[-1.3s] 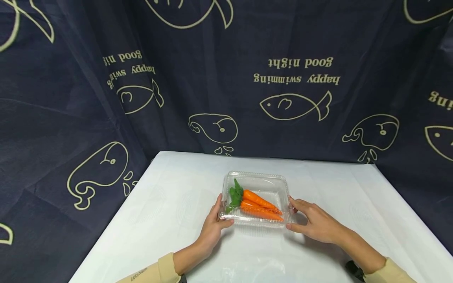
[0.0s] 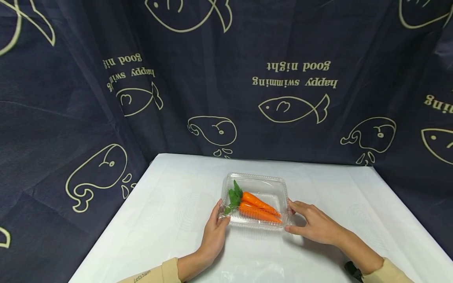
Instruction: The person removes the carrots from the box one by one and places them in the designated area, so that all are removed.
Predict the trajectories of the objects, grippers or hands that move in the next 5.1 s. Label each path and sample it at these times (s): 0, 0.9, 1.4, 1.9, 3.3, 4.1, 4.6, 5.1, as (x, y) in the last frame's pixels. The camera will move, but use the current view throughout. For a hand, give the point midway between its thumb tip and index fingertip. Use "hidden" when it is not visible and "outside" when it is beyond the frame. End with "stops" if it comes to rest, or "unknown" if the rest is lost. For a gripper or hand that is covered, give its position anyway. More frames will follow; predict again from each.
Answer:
clear plastic clamshell box: (255, 203) (255, 203) (255, 202) (255, 202) (255, 199) (256, 198) (257, 194) (257, 190)
right hand: (287, 214) (286, 212) (284, 212) (285, 212) (286, 207) (290, 193) (290, 175) (291, 164)

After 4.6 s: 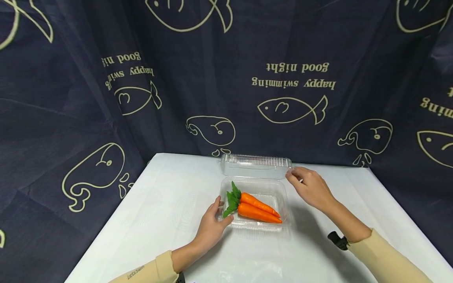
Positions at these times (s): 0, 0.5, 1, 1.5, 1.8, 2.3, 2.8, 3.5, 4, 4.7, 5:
right hand: (288, 176) (289, 164) (287, 158) (285, 158) (284, 159) (283, 162) (282, 166) (281, 172) stops

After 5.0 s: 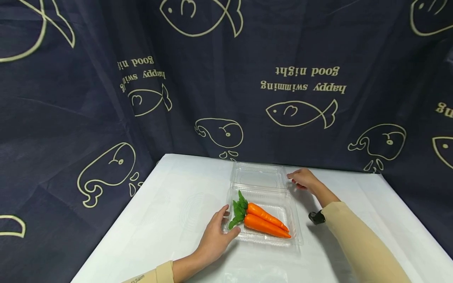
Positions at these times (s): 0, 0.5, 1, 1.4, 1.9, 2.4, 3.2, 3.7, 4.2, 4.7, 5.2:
orange toy carrot with green leaves: (263, 214) (263, 214) (263, 214) (263, 214) (263, 214) (263, 214) (259, 214) (256, 212) stops
right hand: (289, 179) (290, 179) (284, 183) (278, 190) (271, 200) (266, 208) (265, 216) (260, 215) stops

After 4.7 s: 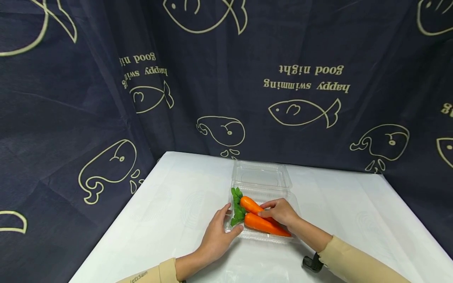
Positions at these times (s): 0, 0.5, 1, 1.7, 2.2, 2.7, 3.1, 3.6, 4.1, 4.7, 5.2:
orange toy carrot with green leaves: (256, 208) (255, 209) (256, 209) (256, 207) (256, 205) (259, 201) (261, 200) (267, 196) (277, 190) (290, 185) (298, 183)
right hand: (260, 213) (259, 215) (260, 215) (260, 213) (262, 211) (264, 207) (267, 205) (273, 202) (282, 196) (295, 191) (304, 189)

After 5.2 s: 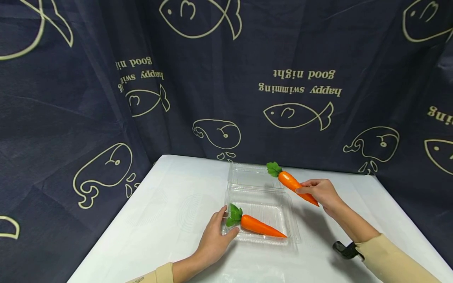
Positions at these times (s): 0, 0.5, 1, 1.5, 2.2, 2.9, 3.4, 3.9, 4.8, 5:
orange toy carrot with green leaves: (293, 185) (303, 183) (311, 184) (319, 186) (330, 190) (340, 194) (344, 196) stops
right hand: (299, 191) (308, 189) (316, 189) (323, 192) (337, 195) (347, 200) (351, 201) (352, 203) stops

